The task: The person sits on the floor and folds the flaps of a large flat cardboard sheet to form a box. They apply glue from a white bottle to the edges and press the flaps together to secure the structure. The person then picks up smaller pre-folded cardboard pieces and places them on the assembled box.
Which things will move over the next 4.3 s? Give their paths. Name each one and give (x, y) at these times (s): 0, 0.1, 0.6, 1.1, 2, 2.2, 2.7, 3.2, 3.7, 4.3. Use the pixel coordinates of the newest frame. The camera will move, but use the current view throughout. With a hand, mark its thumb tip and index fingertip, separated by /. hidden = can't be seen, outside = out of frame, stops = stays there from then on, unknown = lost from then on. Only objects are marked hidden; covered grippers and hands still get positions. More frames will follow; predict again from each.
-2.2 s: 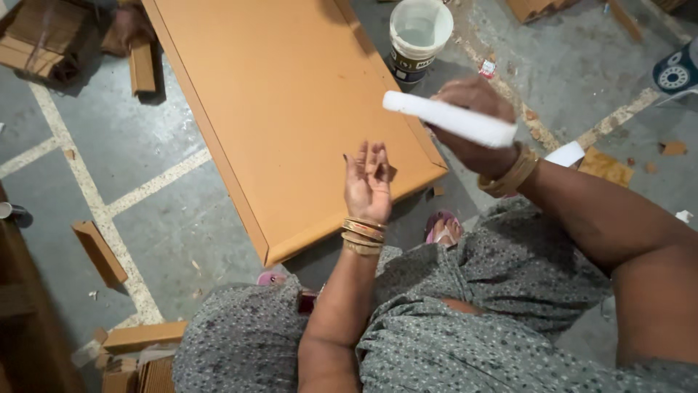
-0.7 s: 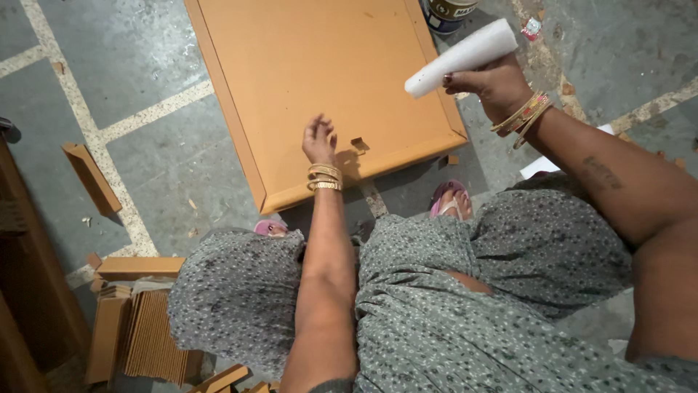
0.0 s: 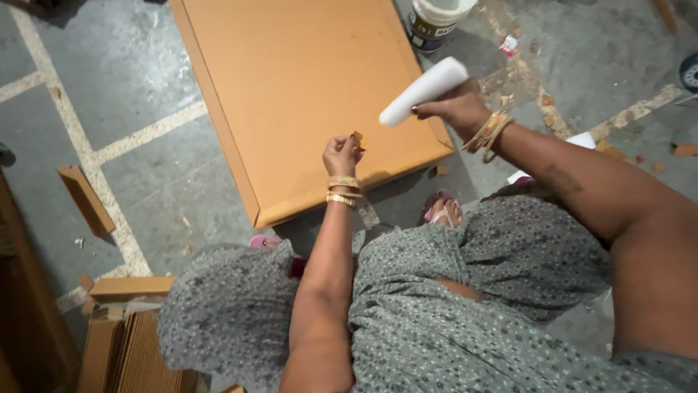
white foam glue applicator strip: (424, 91) (417, 95) (416, 103) (421, 97) (442, 68) (427, 82) (410, 102) (404, 123) (408, 122) (449, 92)
small brown cardboard tab: (359, 141) (371, 134) (384, 124) (381, 121) (380, 111) (383, 117) (382, 120) (385, 124) (390, 125) (411, 119)
left hand: (352, 134)/(351, 139) (359, 130)/(356, 134) (367, 123)/(372, 124) (368, 123)/(373, 114) (361, 123)/(365, 108) (370, 123)/(370, 111) (377, 127)/(371, 114) (380, 130)/(362, 118) (381, 129)/(362, 117) (385, 133)/(370, 114)
right hand: (419, 109)/(422, 94) (412, 114)/(413, 103) (409, 118)/(409, 102) (418, 112)/(417, 95) (432, 87)/(437, 71) (415, 103)/(421, 84) (399, 123)/(396, 92) (398, 126)/(397, 98) (401, 130)/(396, 110) (435, 111)/(438, 93)

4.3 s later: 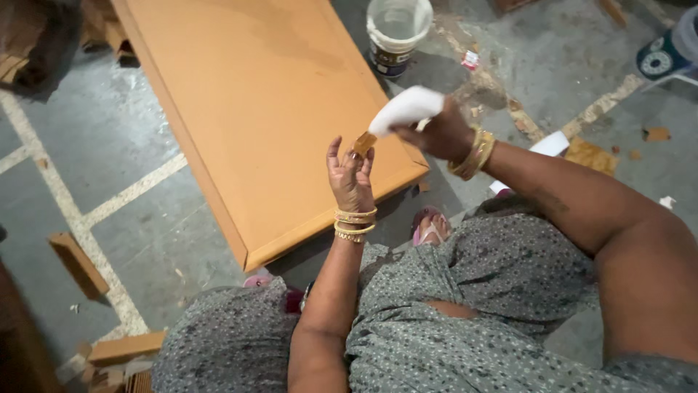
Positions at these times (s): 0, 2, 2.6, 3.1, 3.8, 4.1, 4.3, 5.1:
white foam glue applicator strip: (406, 110) (424, 148) stops
small brown cardboard tab: (364, 143) (324, 230) hidden hidden hidden hidden hidden hidden
left hand: (353, 156)/(337, 140) (321, 228)/(322, 232) (318, 221)/(313, 224) (319, 220)/(312, 223) (323, 217)/(316, 223) (321, 217)/(323, 217) (317, 218)/(319, 219) (311, 221)/(322, 212)
right hand: (391, 131)/(391, 115) (316, 126)/(317, 122) (336, 178)/(340, 168) (343, 186)/(346, 175) (346, 190)/(348, 183) (341, 198)/(338, 183) (332, 217)/(319, 195) (324, 215)/(318, 194)

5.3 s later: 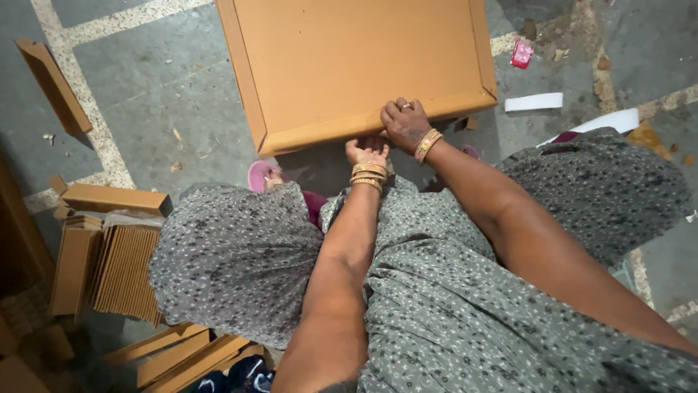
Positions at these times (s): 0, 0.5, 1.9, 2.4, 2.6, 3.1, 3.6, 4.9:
left hand: (354, 139)/(367, 134) (360, 132)/(366, 133) (358, 124)/(368, 127) stops

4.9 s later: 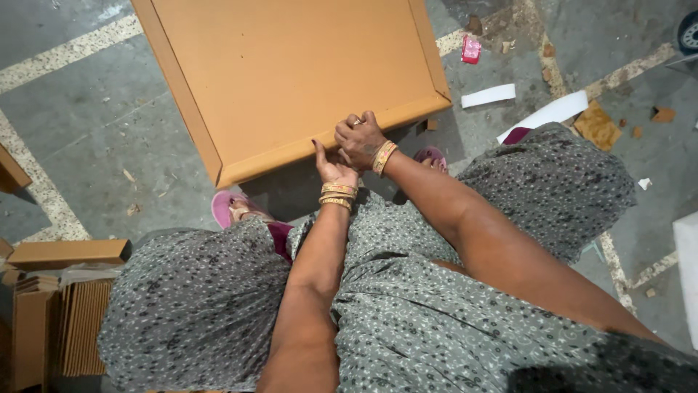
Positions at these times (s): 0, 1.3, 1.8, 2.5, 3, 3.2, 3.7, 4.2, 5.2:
left hand: (314, 141)/(338, 142) (316, 142)/(339, 139) (313, 140)/(337, 134) (324, 144)/(346, 136) (323, 144)/(349, 138) (323, 146)/(353, 137) (329, 151)/(351, 145) (326, 151)/(349, 150) (325, 150)/(356, 142)
right hand: (342, 153)/(344, 138) (343, 154)/(344, 140) (350, 152)/(342, 128) (348, 159)/(351, 151) (351, 164)/(349, 150) (349, 164)/(349, 151) (347, 166)/(349, 157) stops

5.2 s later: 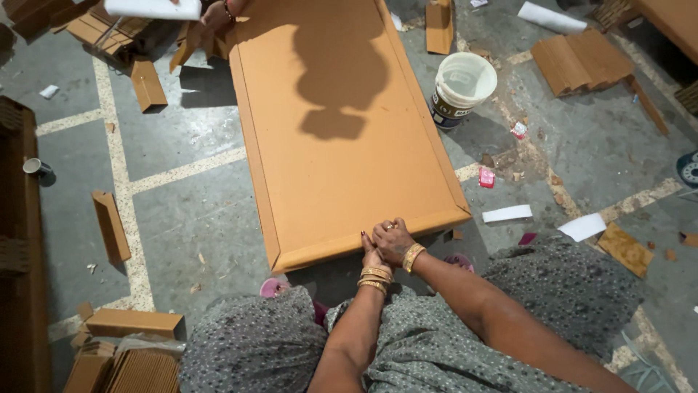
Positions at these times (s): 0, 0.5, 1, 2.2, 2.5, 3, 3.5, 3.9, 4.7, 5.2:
left hand: (360, 231)/(386, 225) (360, 231)/(385, 227) (364, 228)/(384, 225) (320, 240)/(328, 250) (313, 240)/(319, 251) (314, 242)/(321, 255) (331, 239)/(330, 258) (330, 241)/(333, 257) (295, 242)/(301, 255) (294, 247)/(290, 261)
right hand: (376, 246)/(375, 237) (378, 247)/(379, 237) (376, 246)/(378, 236) (448, 198)/(452, 205) (431, 206)/(436, 209) (426, 206)/(429, 216) (373, 253)/(373, 258) (364, 253)/(369, 254) (446, 211)/(443, 226) (444, 201)/(442, 206)

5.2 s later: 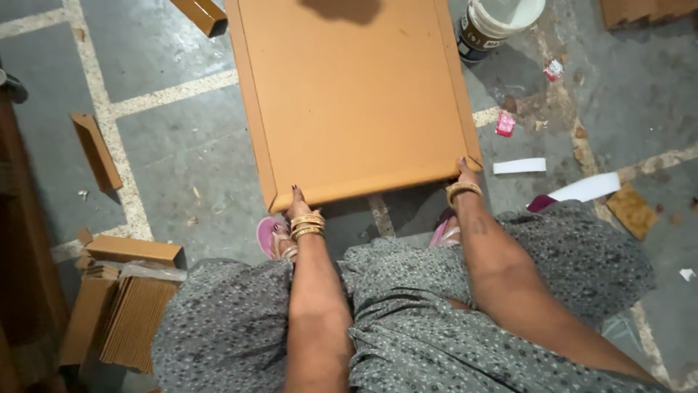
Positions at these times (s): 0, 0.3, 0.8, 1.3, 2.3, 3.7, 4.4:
pre-folded cardboard corner piece: hidden hidden hidden hidden hidden (183, 343) (224, 309)
left hand: (294, 185)/(290, 199) (298, 179)/(300, 193) (317, 176)/(326, 188) (293, 181)/(295, 197) (28, 248)/(18, 230) (185, 362)/(168, 355) (209, 329)/(210, 329)
right hand: (462, 153)/(458, 157) (457, 147)/(447, 157) (444, 152)/(442, 157) (472, 147)/(468, 152) (439, 138)/(442, 134) (426, 144)/(434, 148) (451, 133)/(447, 136)

